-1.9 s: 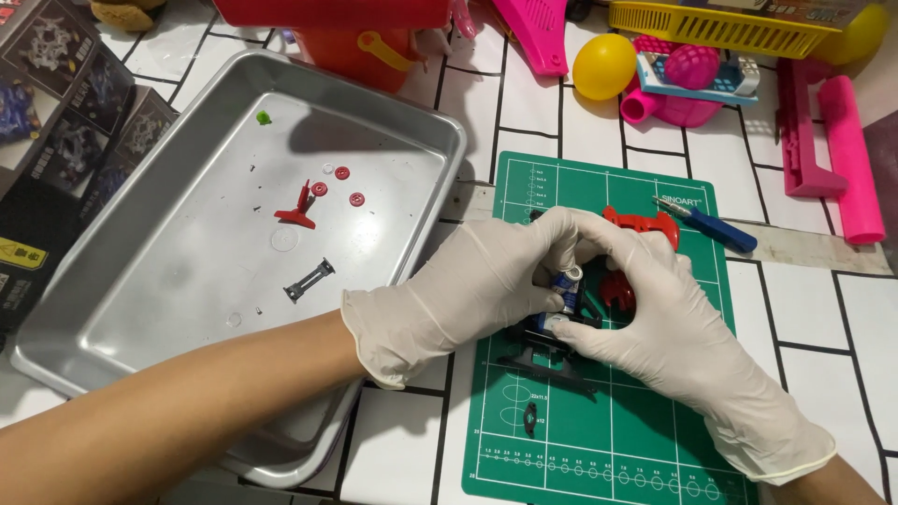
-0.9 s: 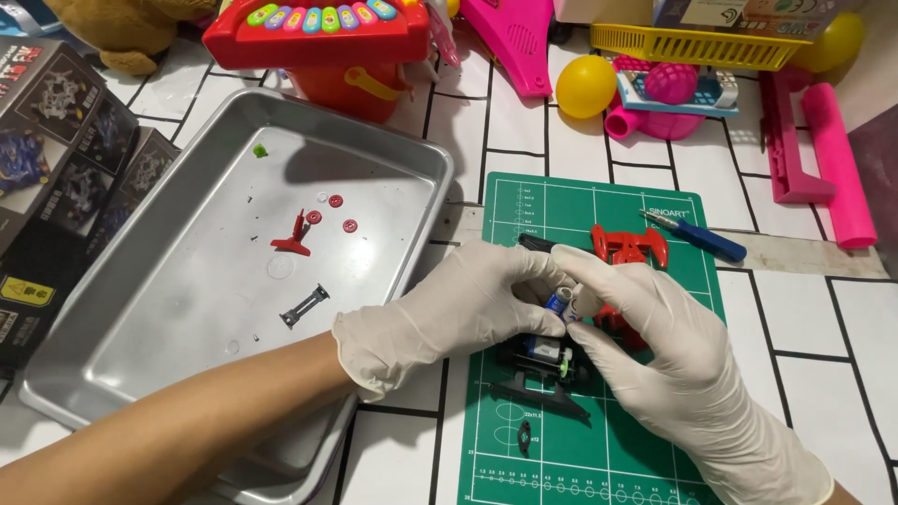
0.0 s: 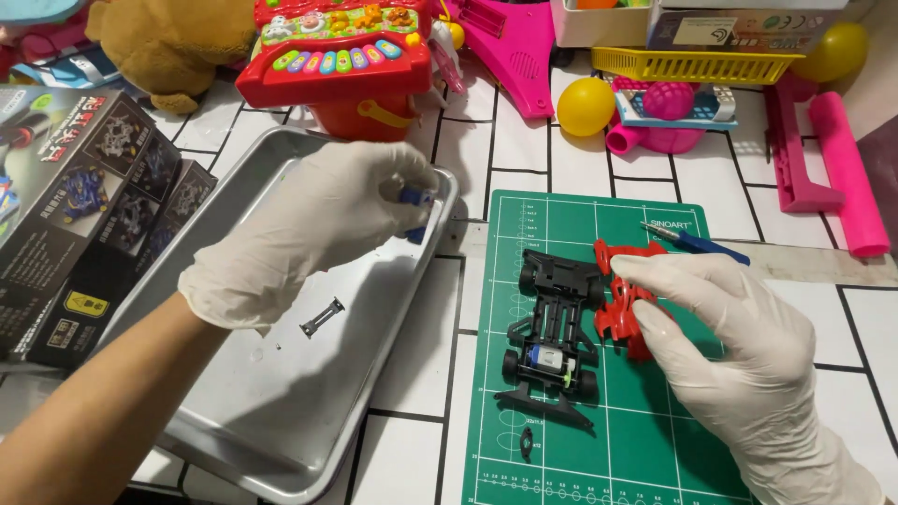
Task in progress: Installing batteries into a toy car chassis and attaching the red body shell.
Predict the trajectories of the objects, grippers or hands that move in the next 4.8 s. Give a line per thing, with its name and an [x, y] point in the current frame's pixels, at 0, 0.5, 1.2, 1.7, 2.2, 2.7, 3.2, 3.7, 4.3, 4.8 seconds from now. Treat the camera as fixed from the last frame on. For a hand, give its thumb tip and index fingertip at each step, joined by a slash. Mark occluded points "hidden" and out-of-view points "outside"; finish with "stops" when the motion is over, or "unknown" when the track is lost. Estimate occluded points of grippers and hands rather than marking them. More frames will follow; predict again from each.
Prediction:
pair of blue AA batteries: [417, 213] [411, 254] stops
black battery retainer bar: [321, 317] [321, 317] [454, 315] [568, 313] [567, 309] [559, 312] [557, 310] [558, 312] [559, 321] hidden
left hand: [438, 214]/[437, 197] [405, 247]/[412, 225] [343, 293]/[333, 306] [550, 320]/[570, 302] [553, 316]/[564, 295] [554, 373]/[554, 260] [552, 370]/[560, 279] [550, 364]/[551, 302] [554, 364]/[547, 310] [556, 363]/[560, 302]
right hand: [640, 295]/[628, 266] [642, 293]/[627, 268] [636, 300]/[620, 274] [581, 347]/[589, 311] [585, 314]/[580, 305] [586, 315]/[568, 312] [579, 318]/[561, 315] [580, 320]/[567, 312] [591, 323]/[571, 316] [628, 309]/[590, 295]

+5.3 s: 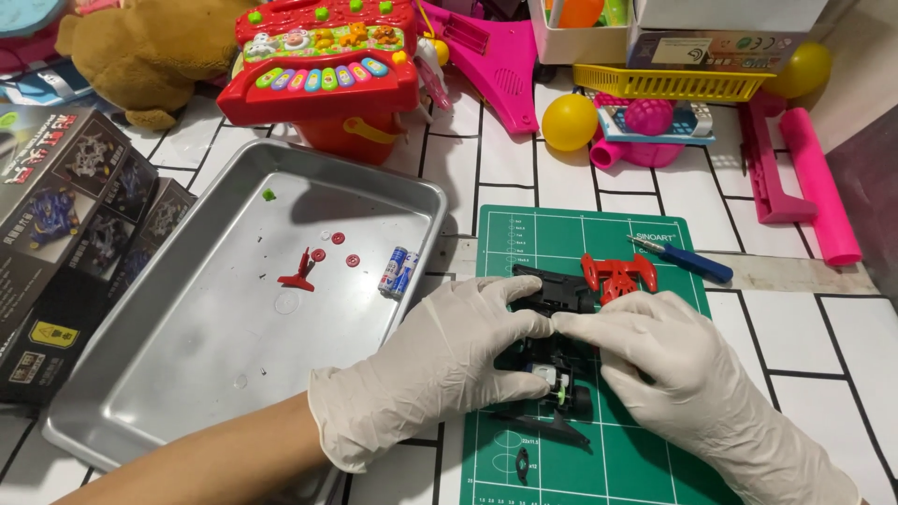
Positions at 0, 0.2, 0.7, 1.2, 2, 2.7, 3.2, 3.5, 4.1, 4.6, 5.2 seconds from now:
black toy car chassis: [553, 353] [551, 349] [549, 344] [548, 341] [536, 362] [534, 356] [534, 351] [533, 352] [544, 351] [560, 339] [555, 335]
red car body shell: [619, 288] [619, 288] [619, 304] [639, 297] [566, 362] [551, 346] [553, 346] [555, 349] [557, 336] [577, 314] [561, 312]
left hand: [550, 384]/[551, 328] [547, 381]/[539, 305] [536, 437]/[538, 275] [546, 396]/[529, 256] [511, 280]/[528, 273] [510, 254]/[538, 255] [507, 255]/[534, 253] [503, 268]/[537, 260] [539, 314]/[539, 247] [545, 340]/[538, 250] [545, 368]/[554, 306]
right hand: [611, 339]/[563, 322] [637, 318]/[617, 269] [622, 377]/[617, 284] [650, 362]/[629, 274] [576, 428]/[566, 337] [562, 412]/[554, 336] [566, 411]/[559, 334] [563, 406]/[558, 338] [561, 400]/[559, 326] [571, 385]/[565, 301] [579, 370]/[563, 306]

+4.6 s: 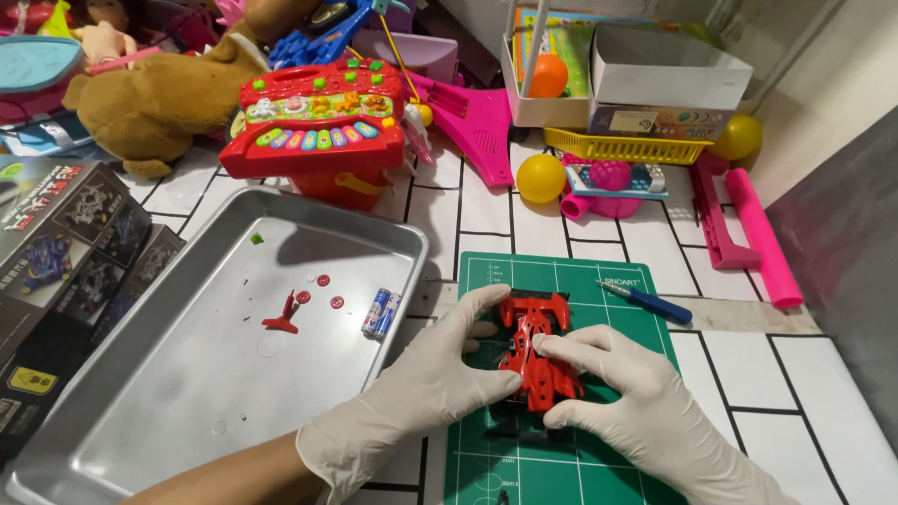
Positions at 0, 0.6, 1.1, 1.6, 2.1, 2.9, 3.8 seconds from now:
small black body lock clip: [504, 498] [504, 498] [504, 498] [506, 502] [543, 415] [529, 411] [529, 410]
left hand: [517, 378]/[510, 292] [518, 405]/[526, 345] [522, 397]/[522, 349] [523, 394]/[517, 358] [524, 397]/[518, 360] [524, 396]/[520, 359] [524, 391]/[536, 346]
right hand: [544, 422]/[536, 341] [550, 407]/[534, 345] [558, 406]/[546, 367] [503, 489]/[496, 478] [552, 419]/[549, 401] [531, 402]/[532, 394] [536, 405]/[531, 395]

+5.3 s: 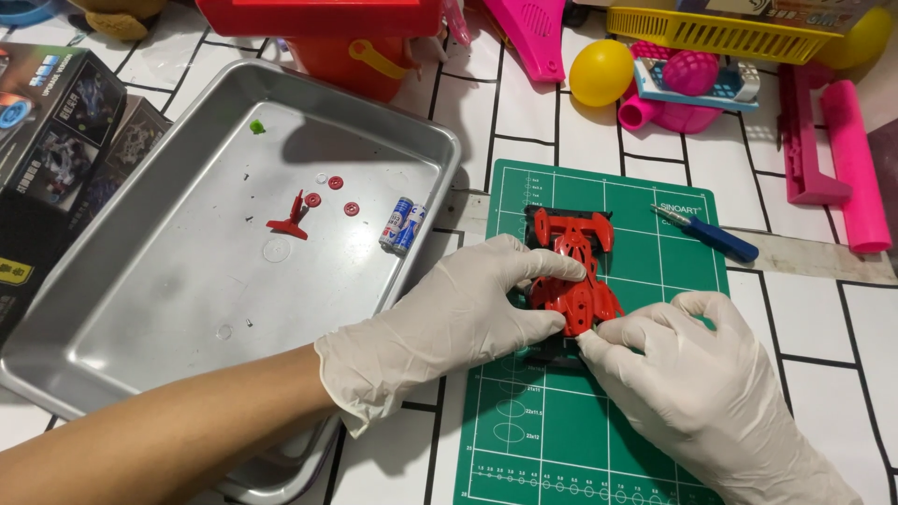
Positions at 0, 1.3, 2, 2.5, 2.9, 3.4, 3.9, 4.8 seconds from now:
black toy car chassis: [564, 292] [572, 294] [582, 298] [586, 304] [586, 304] [586, 304] [586, 304] [579, 295]
red T-shaped plastic part: [290, 222] [290, 222] [290, 222] [290, 222] [296, 227] [305, 235] [421, 274] [612, 324]
left hand: [565, 323]/[580, 275] [560, 328]/[573, 266] [575, 317]/[582, 252] [350, 186]/[366, 167] [294, 200]/[322, 206] [309, 212]/[329, 224] [437, 240]/[449, 227] [575, 341]/[604, 282]
right hand: [587, 340]/[583, 336] [581, 356]/[588, 359] [722, 374]/[681, 195] [632, 244]/[672, 212] [644, 349]/[663, 219] [660, 323]/[679, 224] [629, 339]/[652, 295] [615, 349]/[615, 316]

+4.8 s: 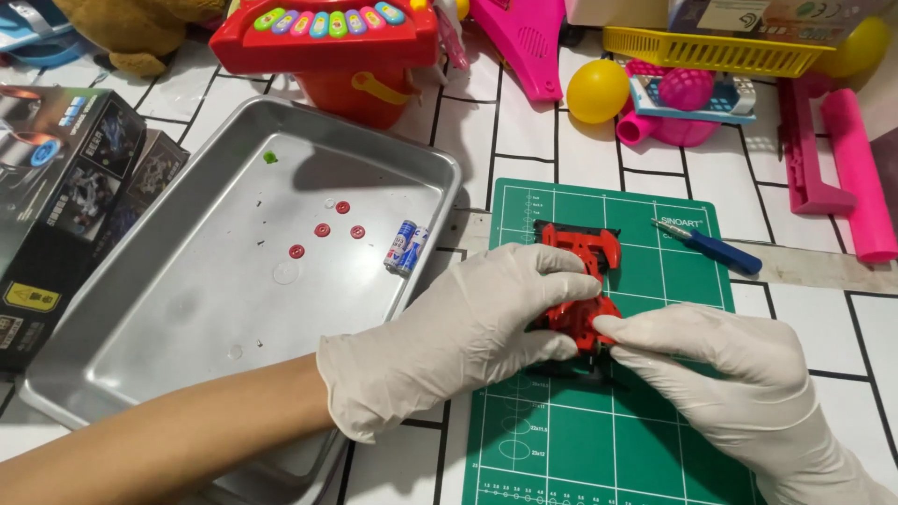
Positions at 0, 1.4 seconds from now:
red T-shaped plastic part: [605, 334] [578, 339]
left hand: [573, 352]/[599, 292] [567, 335]/[581, 315]
right hand: [612, 359]/[610, 326] [588, 353]/[587, 326]

